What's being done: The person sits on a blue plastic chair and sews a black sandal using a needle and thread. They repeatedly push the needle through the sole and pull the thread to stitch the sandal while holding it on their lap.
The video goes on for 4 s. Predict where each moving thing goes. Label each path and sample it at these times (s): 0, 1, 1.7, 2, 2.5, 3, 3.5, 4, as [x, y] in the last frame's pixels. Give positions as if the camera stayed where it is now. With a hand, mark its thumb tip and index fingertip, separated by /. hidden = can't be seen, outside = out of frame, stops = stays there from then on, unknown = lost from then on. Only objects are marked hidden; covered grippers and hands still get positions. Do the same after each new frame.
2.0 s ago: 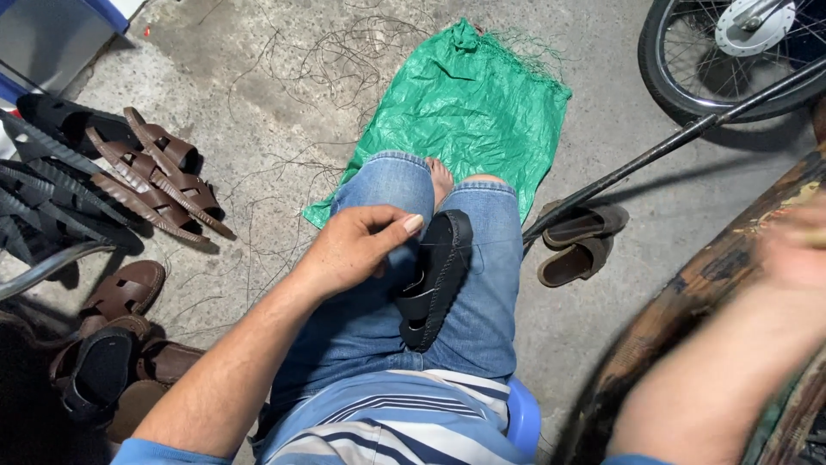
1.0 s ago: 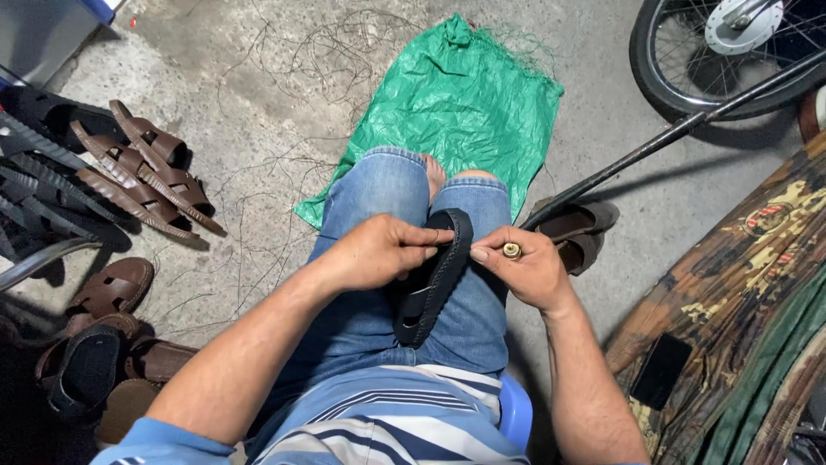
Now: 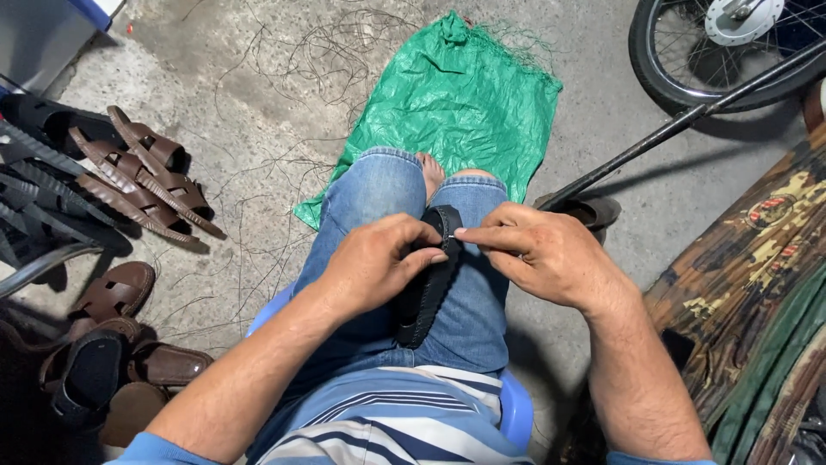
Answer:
brass-handled stitching awl: [457, 236] [462, 237] [466, 240] [465, 239] [538, 246] [473, 255] [491, 241] [507, 229]
small white wax lump: hidden [388, 204] hidden hidden hidden [383, 246] hidden hidden
left hand: [440, 254]/[439, 241] [439, 260]/[429, 252] [428, 260]/[430, 260] [440, 234]/[443, 209] [443, 234]/[464, 219] [417, 261]/[420, 198] [407, 238]/[415, 238] [382, 261]/[402, 283]
right hand: [485, 248]/[459, 237] [480, 250]/[465, 237] [480, 253]/[465, 238] [479, 254]/[465, 237] [505, 262]/[500, 222] [450, 258]/[439, 243] unknown

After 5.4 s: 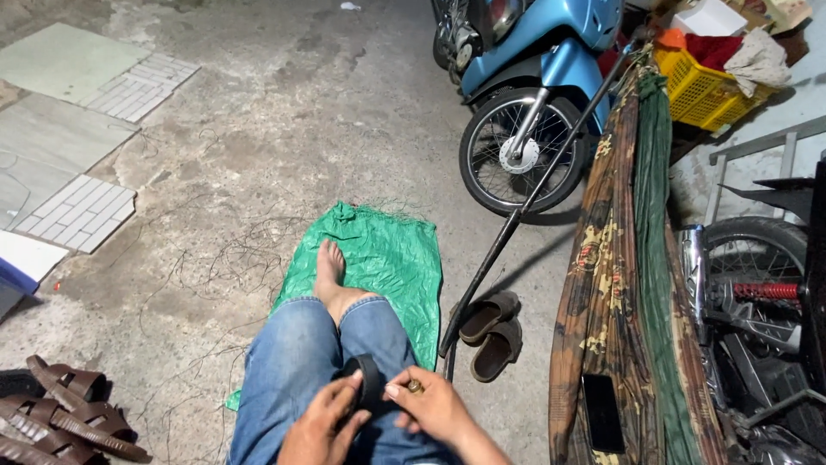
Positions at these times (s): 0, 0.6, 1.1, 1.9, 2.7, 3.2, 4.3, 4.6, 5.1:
black sandal: [365, 387] [347, 393] [350, 378] [363, 372] [375, 372] [370, 376] [354, 384] [350, 380] [353, 387]
brass-handled stitching awl: [413, 385] [388, 384] [364, 383] [387, 375] [384, 376] [442, 379] [449, 371] [394, 391] [458, 362]
black sewing thread: hidden [276, 392] [268, 395] [275, 401] [281, 381] [278, 387] [372, 381] [359, 387] [370, 388]
left hand: [366, 418]/[359, 377] [105, 398]/[70, 393] [359, 397]/[358, 388] [384, 387]/[385, 379] [371, 384]/[371, 366] [368, 381]/[384, 364] [336, 393]/[343, 379] [344, 406]/[349, 383] [333, 390]/[342, 382]
right hand: [390, 388]/[392, 392] [428, 367]/[413, 345] [387, 390]/[371, 383] [404, 382]/[389, 373] [398, 387]/[382, 378] [425, 387]/[408, 367] [427, 371]/[426, 349] [362, 400]/[365, 369] [416, 372]/[412, 366]

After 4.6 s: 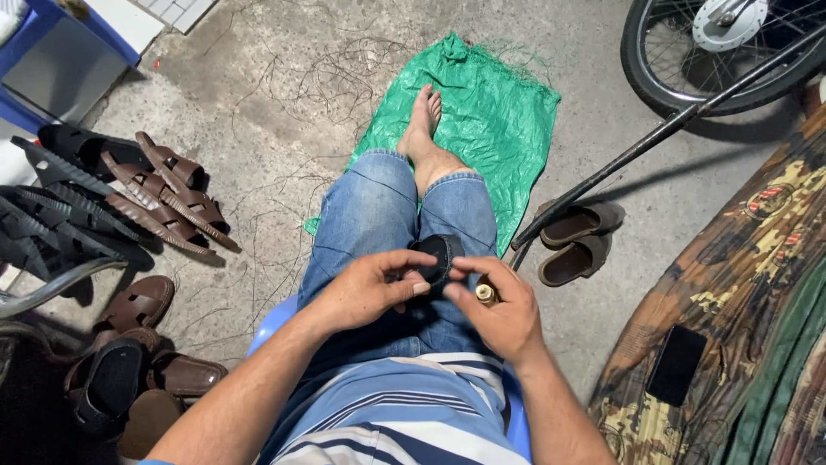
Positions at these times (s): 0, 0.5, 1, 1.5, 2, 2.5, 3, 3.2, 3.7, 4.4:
black sandal: [436, 260] [438, 268] [435, 266] [444, 268] [446, 263] [431, 268] [438, 254] [439, 251] [445, 250] [457, 246]
brass-handled stitching awl: [485, 292] [562, 281] [623, 272] [515, 280] [517, 290] [487, 278] [454, 265] [458, 262] [475, 263] hidden
black sewing thread: [445, 271] [456, 276] [455, 276] [465, 273] [471, 289] [412, 274] [350, 258] [351, 256] stops
left hand: [425, 285]/[433, 261] [416, 264]/[427, 258] [409, 285]/[417, 281] [410, 276]/[427, 276] [445, 285]/[451, 255] [119, 193]/[92, 180] [442, 277]/[444, 267] [448, 275]/[452, 268] [468, 273]/[472, 267] [462, 267]/[470, 256]
right hand: [447, 288]/[458, 256] [512, 277]/[509, 268] [593, 275]/[604, 243] [486, 279]/[473, 269] [490, 287]/[480, 286] [547, 266]/[532, 238] [485, 278]/[463, 265] [489, 278]/[466, 264] [498, 272]/[478, 260] [485, 277]/[475, 265]

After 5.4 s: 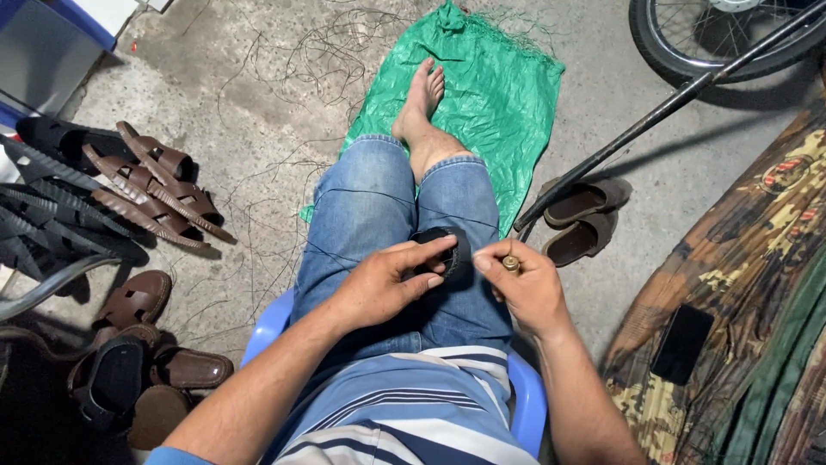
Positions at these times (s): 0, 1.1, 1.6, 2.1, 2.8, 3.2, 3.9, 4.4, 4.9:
black sandal: [443, 256] [443, 251] [427, 248] [429, 265] [421, 292] [439, 280] [424, 279] [432, 271] [440, 264]
brass-handled stitching awl: [510, 262] [493, 268] [449, 275] [475, 289] [508, 306] [512, 312] [449, 289] [458, 290] [474, 283]
black sewing thread: [465, 258] [457, 268] [418, 273] [559, 268] [450, 299] [461, 303] [348, 211] [331, 259] [332, 258]
small white wax lump: hidden hidden hidden hidden [362, 301] [354, 280] [341, 243] hidden hidden
left hand: [440, 277]/[453, 238] [441, 251]/[447, 235] [415, 267]/[419, 241] [403, 292]/[419, 284] [379, 320]/[395, 285] [428, 306]/[439, 284] [378, 290]/[394, 262] [448, 303]/[449, 295] [467, 298]/[470, 287]
right hand: [480, 261]/[481, 256] [469, 269]/[472, 267] [432, 272]/[423, 263] [776, 235]/[753, 226] [478, 307]/[469, 296] [482, 318]/[475, 313] [484, 304]/[457, 293] [492, 313]/[467, 295] [497, 301]/[485, 286]

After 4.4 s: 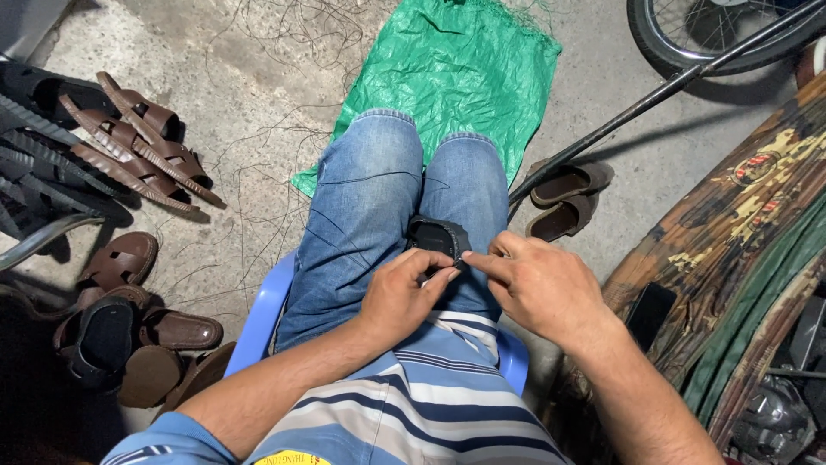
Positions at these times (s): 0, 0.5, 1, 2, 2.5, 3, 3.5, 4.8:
black sandal: [438, 242] [444, 235] [453, 242] [442, 244] [445, 232] [437, 244] [440, 253] [447, 259]
brass-handled stitching awl: [462, 260] [474, 254] [471, 251] [506, 264] [501, 256] [490, 262] hidden [511, 270]
black sewing thread: [342, 226] [341, 225] [358, 203] [338, 225] [340, 222] [435, 262] [456, 257] [472, 274]
small white wax lump: hidden hidden hidden hidden [430, 261] [397, 268] hidden hidden
left hand: [451, 271]/[452, 264] [468, 267]/[471, 258] [432, 271]/[431, 272] [445, 273]/[462, 239] [463, 261]/[464, 250] [430, 277]/[426, 243] [424, 258]/[429, 268] [460, 288]/[463, 267]
right hand: [493, 282]/[470, 264] [495, 271]/[484, 258] [491, 268]/[475, 257] [472, 273]/[470, 257] [473, 260]/[475, 247] [464, 267]/[450, 257] [541, 239]/[542, 219] [482, 275]/[485, 276]

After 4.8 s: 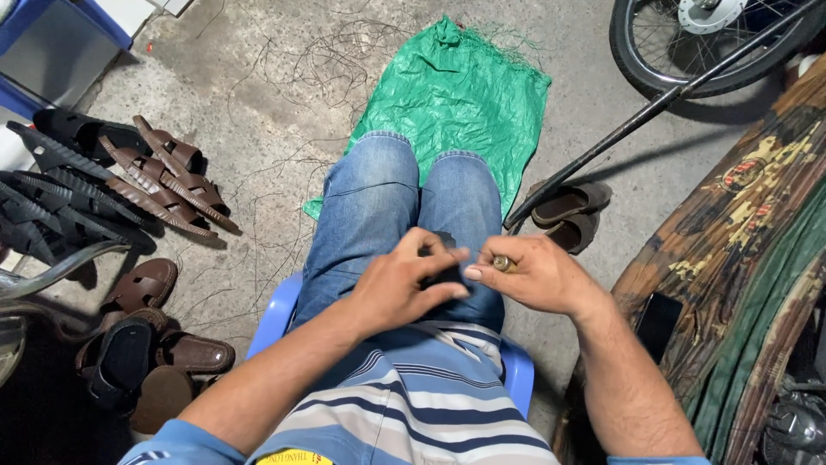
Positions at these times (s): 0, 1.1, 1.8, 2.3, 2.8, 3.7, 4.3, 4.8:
brass-handled stitching awl: [501, 262] hidden [462, 255] [473, 256] [456, 255] hidden hidden [503, 251]
black sewing thread: [465, 269] [345, 249] [370, 185] [370, 184] [364, 188] [365, 189] [372, 187] [456, 256]
left hand: [454, 282]/[457, 263] [456, 270]/[457, 265] [423, 260]/[423, 264] [452, 265]/[472, 247] [432, 277]/[431, 252] [448, 275]/[443, 264] [455, 260]/[471, 244] [425, 281]/[435, 233]
right hand: [473, 268]/[477, 270] [484, 272]/[466, 265] [480, 263]/[464, 256] [498, 270]/[474, 256] [485, 268]/[463, 259] [470, 266]/[468, 261] [526, 274]/[496, 247] [474, 253]/[468, 256]

